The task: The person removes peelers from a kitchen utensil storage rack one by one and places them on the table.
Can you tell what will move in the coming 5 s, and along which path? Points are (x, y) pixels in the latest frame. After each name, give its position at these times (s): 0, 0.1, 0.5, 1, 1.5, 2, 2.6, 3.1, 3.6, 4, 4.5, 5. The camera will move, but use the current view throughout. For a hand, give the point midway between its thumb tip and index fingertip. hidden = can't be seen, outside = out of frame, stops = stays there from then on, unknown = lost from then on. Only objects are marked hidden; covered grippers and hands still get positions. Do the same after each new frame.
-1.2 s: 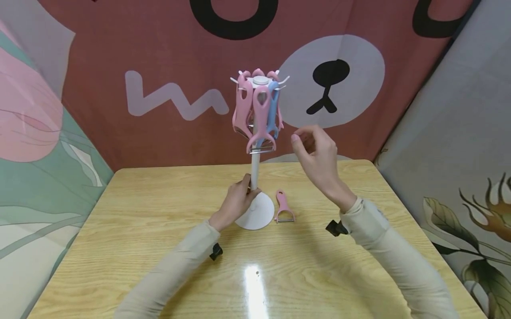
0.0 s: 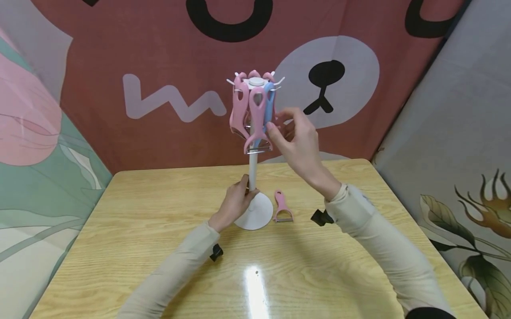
blue peeler: (268, 113) (268, 113) (268, 115) (268, 115) (269, 114) (272, 113) (273, 113) (275, 112) (277, 112) (279, 112) (282, 114) (285, 116)
right hand: (274, 121) (274, 120) (272, 120) (270, 121) (271, 119) (273, 118) (274, 118) (277, 117) (278, 117) (281, 117) (284, 118) (286, 119)

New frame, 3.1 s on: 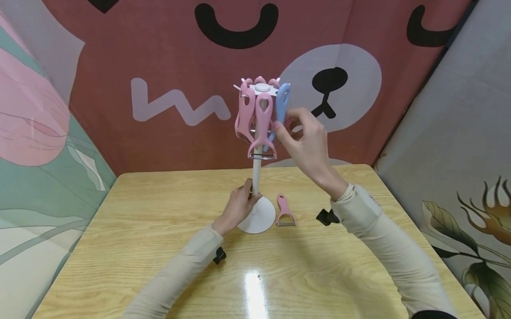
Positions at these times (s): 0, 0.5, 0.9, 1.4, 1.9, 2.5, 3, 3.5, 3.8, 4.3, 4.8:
blue peeler: (280, 117) (282, 116) (284, 117) (286, 119) (289, 121) (291, 123) (292, 126) (295, 131) (298, 134) (300, 139) (301, 143)
right hand: (282, 122) (283, 121) (286, 122) (289, 123) (291, 124) (292, 127) (294, 128) (297, 133) (299, 136) (301, 141) (302, 146)

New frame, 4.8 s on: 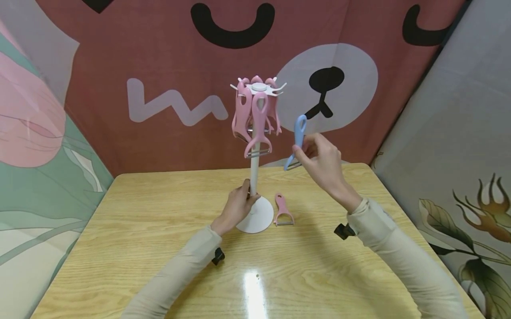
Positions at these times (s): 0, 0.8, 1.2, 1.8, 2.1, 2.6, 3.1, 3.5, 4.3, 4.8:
blue peeler: (299, 143) (300, 151) (300, 154) (300, 161) (302, 164) (305, 170) (306, 174) (306, 179) (307, 187) (307, 192)
right hand: (300, 146) (302, 154) (301, 157) (302, 164) (304, 167) (308, 173) (308, 178) (308, 183) (310, 190) (309, 195)

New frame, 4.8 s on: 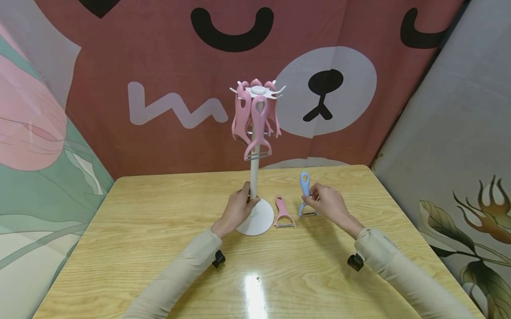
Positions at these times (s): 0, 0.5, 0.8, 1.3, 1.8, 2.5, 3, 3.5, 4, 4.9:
blue peeler: (307, 194) (306, 197) (306, 201) (304, 203) (303, 205) (302, 207) stops
right hand: (309, 198) (309, 201) (309, 204) (308, 206) (307, 208) (306, 210) (306, 212) (306, 212) (306, 212) (305, 205)

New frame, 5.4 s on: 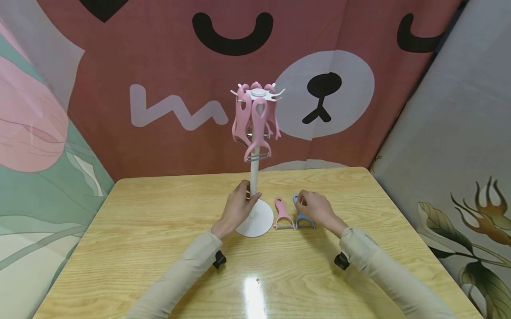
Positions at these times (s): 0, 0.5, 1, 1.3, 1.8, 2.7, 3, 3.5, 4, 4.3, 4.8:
right hand: (300, 204) (295, 193) (294, 182) (294, 179) (292, 172) (293, 161) (292, 158) (289, 155) (286, 151) (284, 148) (277, 142)

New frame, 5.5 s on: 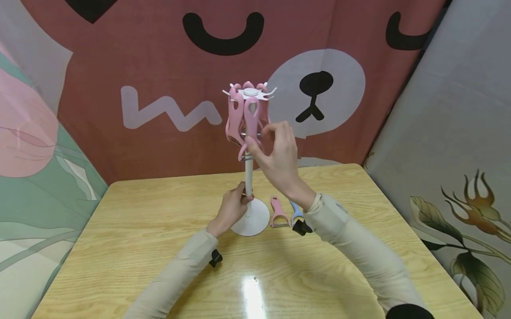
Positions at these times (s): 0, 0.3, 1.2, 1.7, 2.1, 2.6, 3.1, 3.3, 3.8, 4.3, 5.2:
pink peeler: (252, 130) (251, 131) (252, 130) (253, 128) (254, 128) (256, 131) (259, 135) (260, 136) (265, 140) (270, 144) (281, 148)
right hand: (257, 137) (256, 135) (256, 136) (256, 135) (257, 135) (259, 138) (262, 143) (263, 143) (268, 146) (273, 148) (284, 154)

